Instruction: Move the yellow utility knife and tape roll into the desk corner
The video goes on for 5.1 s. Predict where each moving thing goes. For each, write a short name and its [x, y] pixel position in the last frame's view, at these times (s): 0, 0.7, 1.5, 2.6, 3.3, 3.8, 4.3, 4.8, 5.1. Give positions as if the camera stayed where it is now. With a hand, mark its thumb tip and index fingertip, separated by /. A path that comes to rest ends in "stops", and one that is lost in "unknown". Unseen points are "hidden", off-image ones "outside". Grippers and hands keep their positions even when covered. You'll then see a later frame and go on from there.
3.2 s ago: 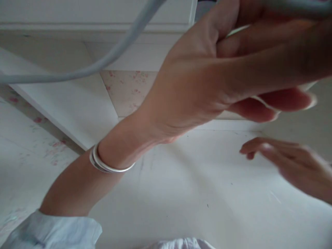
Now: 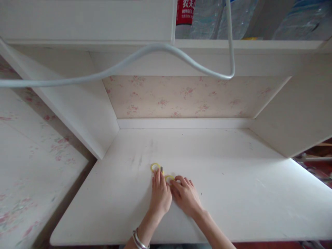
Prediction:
yellow utility knife: [162, 174] [162, 183] stops
yellow tape roll: [155, 167] [155, 171] [169, 176] [171, 176] [171, 177] [172, 180] [183, 178] [222, 173] [223, 174]
yellow tape roll: [169, 180] [170, 178] [169, 178] [170, 178] [170, 179] [172, 182] [182, 180] [220, 173] [221, 174]
left hand: [164, 183]/[163, 170] [156, 175]/[156, 165] [162, 182]/[162, 171] [156, 191]/[159, 187] [159, 190]/[159, 192] [158, 190]/[159, 193] [158, 190]/[159, 192] [158, 189]/[159, 190] [164, 186]/[160, 192]
right hand: [174, 187]/[169, 181] [178, 185]/[175, 178] [178, 182]/[177, 174] [170, 182]/[172, 170] [169, 183]/[171, 169] [170, 184]/[172, 172] [182, 182]/[186, 169] [217, 173]/[225, 167] [216, 174]/[227, 167]

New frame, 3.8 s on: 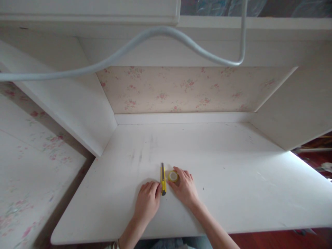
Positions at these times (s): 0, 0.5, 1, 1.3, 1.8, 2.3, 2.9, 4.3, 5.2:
yellow utility knife: [163, 179] [163, 179] [163, 179] [164, 179] [191, 176] [212, 169] [213, 171] stops
yellow tape roll: [174, 176] [185, 173] [224, 168] stops
yellow tape roll: [173, 178] [184, 175] [222, 167] stops
left hand: [160, 186]/[161, 189] [160, 186]/[161, 189] [160, 185]/[161, 186] [166, 183]/[162, 189] [192, 181]/[185, 184] [219, 176]/[213, 177] [181, 170]/[175, 181] [175, 175]/[170, 187] [175, 175]/[171, 186]
right hand: [172, 180]/[173, 168] [184, 178]/[188, 165] [218, 168]/[227, 162] [218, 169]/[228, 161] [231, 187]/[236, 182] [228, 184]/[230, 179] [218, 184]/[217, 184] [174, 181]/[174, 189] [175, 180]/[176, 189]

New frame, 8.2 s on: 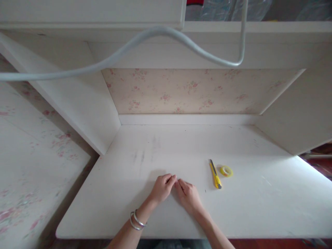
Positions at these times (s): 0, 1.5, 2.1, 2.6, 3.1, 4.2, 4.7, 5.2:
yellow utility knife: [215, 174] [190, 175] [153, 155] [134, 145] stops
yellow tape roll: [227, 171] [227, 171] [227, 171] [227, 171] [222, 170] [149, 174] [131, 151] [127, 140]
yellow tape roll: [225, 171] [225, 171] [225, 171] [225, 171] [220, 170] [152, 173] [132, 152] [132, 152]
left hand: [176, 176]/[174, 186] [182, 176]/[182, 181] [152, 159]/[153, 163] [132, 147]/[133, 151] [133, 152]/[135, 150] [154, 176]/[153, 165] [134, 152]/[133, 148] [130, 140]/[130, 139]
right hand: [176, 182]/[177, 191] [193, 176]/[191, 171] [186, 186]/[185, 177] [218, 187]/[222, 179] [216, 168]/[222, 161] [178, 181]/[175, 175] [193, 188]/[193, 182] [193, 187]/[192, 182]

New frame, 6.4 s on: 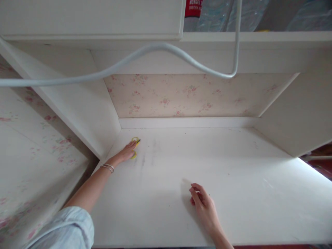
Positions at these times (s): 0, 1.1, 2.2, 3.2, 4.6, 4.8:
yellow tape roll: [133, 156] [131, 148] stops
left hand: [134, 152]/[137, 142] [185, 185]/[189, 179] [186, 187]/[191, 183] stops
right hand: [192, 190]/[190, 187] [176, 190]/[170, 179] [176, 193]/[171, 178] [176, 193]/[171, 178] unknown

